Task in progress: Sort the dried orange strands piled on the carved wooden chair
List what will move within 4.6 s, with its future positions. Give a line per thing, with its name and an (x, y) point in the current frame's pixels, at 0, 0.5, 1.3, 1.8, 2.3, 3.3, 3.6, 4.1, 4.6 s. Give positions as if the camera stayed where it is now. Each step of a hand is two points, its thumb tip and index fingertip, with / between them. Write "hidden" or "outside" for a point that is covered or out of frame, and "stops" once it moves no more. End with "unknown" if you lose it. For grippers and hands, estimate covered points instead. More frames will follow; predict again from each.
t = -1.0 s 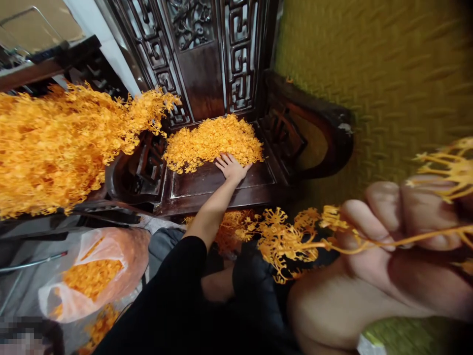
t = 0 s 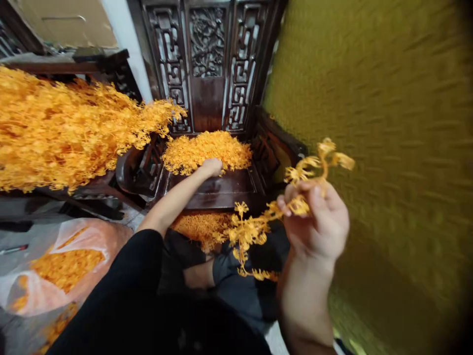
orange branching sprig: (270, 217) (228, 203) (166, 243) (179, 223) (174, 238) (184, 242) (187, 246) (186, 253) (187, 233)
left hand: (226, 175)/(226, 171) (217, 220)/(219, 220) (156, 261)/(159, 262) (187, 203)/(186, 206) (179, 208)/(175, 215) (190, 215)/(188, 222) (200, 220)/(196, 227) (202, 225)/(197, 231) (185, 200)/(182, 203)
right hand: (311, 186)/(303, 190) (249, 174)/(238, 172) (184, 212)/(181, 216) (187, 211)/(188, 214) (216, 194)/(214, 192) (226, 185)/(222, 192) (197, 198)/(194, 206) (190, 218)/(191, 220) (192, 212)/(186, 216)

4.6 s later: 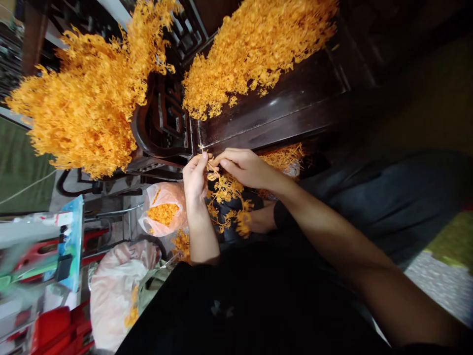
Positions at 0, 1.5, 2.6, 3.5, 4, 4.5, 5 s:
orange branching sprig: (223, 189) (219, 184) (220, 193) (213, 186) (215, 186) (215, 181) (214, 185)
handful of orange florets: hidden (237, 163) (226, 164) (233, 157) (231, 168) (232, 156) (231, 159)
left hand: (209, 151)/(210, 156) (204, 155)/(201, 161) (223, 174)/(209, 176) (216, 160)/(202, 167) (216, 160)/(205, 166) (224, 165)/(206, 164) (220, 165)/(217, 167)
right hand: (219, 164)/(216, 170) (223, 156)/(229, 165) (215, 166)/(213, 162) (217, 161)/(217, 157) (218, 181)/(215, 167) (219, 158)/(217, 153) (217, 160)/(218, 162)

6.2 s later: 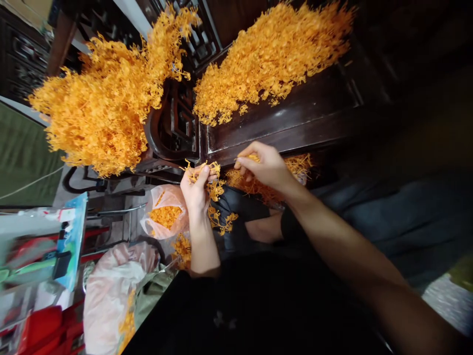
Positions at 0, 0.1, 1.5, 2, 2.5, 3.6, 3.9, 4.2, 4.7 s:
orange branching sprig: (214, 189) (220, 184) (219, 186) (218, 201) (215, 201) (240, 164) (278, 134) (272, 145) (251, 139)
small orange sprig: hidden hidden hidden hidden hidden (237, 203) (228, 217) (222, 223) (227, 230)
handful of orange florets: (253, 158) (246, 161) (243, 183) (287, 50) hidden hidden hidden hidden hidden
left hand: (208, 166)/(201, 173) (216, 165)/(209, 169) (189, 168)/(194, 171) (195, 177)/(199, 180) (191, 179)/(196, 180) (232, 195)/(232, 203) (222, 217)/(216, 228) (218, 224)/(212, 216) (224, 189)/(234, 194)
right hand: (240, 155)/(241, 156) (228, 161)/(227, 164) (229, 180)/(233, 186) (288, 3)/(282, 51) outside/(294, 16) (242, 151)/(243, 156) (283, 124)/(283, 131) (285, 121)/(283, 130) (262, 149)/(264, 150)

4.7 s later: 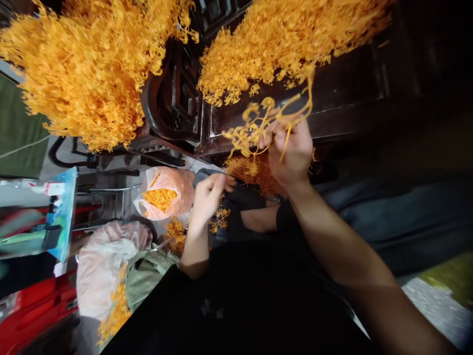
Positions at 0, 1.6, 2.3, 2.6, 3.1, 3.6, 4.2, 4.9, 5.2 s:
orange branching sprig: (266, 120) (208, 142) (240, 151) (235, 153) (220, 174) (232, 189) (233, 188) (237, 178) (245, 177)
handful of orange florets: hidden hidden hidden hidden hidden (324, 88) (300, 115) (280, 138) (279, 139)
left hand: (226, 175)/(235, 182) (222, 135)/(213, 141) (251, 147)/(248, 150) (243, 153)/(240, 158) (224, 175)/(217, 176) (239, 188)/(229, 188) (241, 188)/(230, 189) (243, 187)/(236, 191) (251, 187)/(245, 191)
right hand: (278, 133)/(277, 135) (245, 158)/(237, 163) (253, 139)/(253, 99) (249, 155)/(245, 129) (313, 96)/(299, 106) (313, 80)/(301, 107) (237, 159)/(256, 170) (270, 124)/(275, 120) (254, 132)/(253, 144)

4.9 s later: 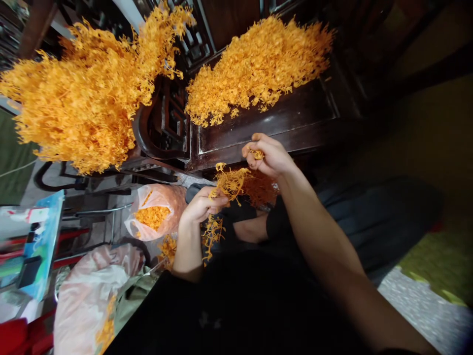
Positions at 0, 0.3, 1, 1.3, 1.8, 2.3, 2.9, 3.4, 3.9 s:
orange branching sprig: (223, 192) (230, 191) (221, 182) (218, 193) (216, 188) (203, 184) (199, 182) (209, 191) (219, 185)
handful of orange florets: (257, 155) (256, 156) (254, 159) (289, 128) (246, 167) (242, 168) (277, 129) (233, 172) (280, 141)
left hand: (229, 200)/(224, 204) (236, 200)/(232, 204) (224, 188)/(217, 191) (222, 194)/(214, 198) (221, 187)/(216, 190) (204, 186)/(200, 194) (206, 180)/(199, 192) (216, 183)/(209, 193) (227, 183)/(218, 191)
right hand: (247, 145)/(251, 140) (233, 153)/(234, 162) (240, 148)/(236, 149) (278, 113)/(278, 130) (225, 175)/(222, 172) (228, 165)/(222, 161) (268, 129)/(263, 141) (217, 169)/(216, 169) (262, 134)/(259, 134)

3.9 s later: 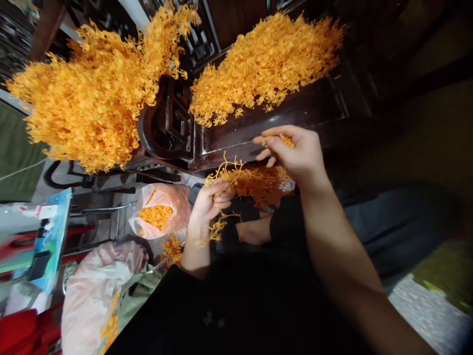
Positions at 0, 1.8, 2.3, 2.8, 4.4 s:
orange branching sprig: (222, 185) (219, 202) (207, 216) (197, 226) (205, 223)
handful of orange florets: (285, 141) (287, 152) (272, 138) hidden hidden
left hand: (230, 184)/(221, 192) (222, 180)/(216, 190) (205, 200)/(202, 214) (191, 207)/(194, 217) (204, 229)/(199, 223)
right hand: (267, 133)/(264, 134) (274, 141)/(260, 154) (265, 123)/(263, 128) unknown

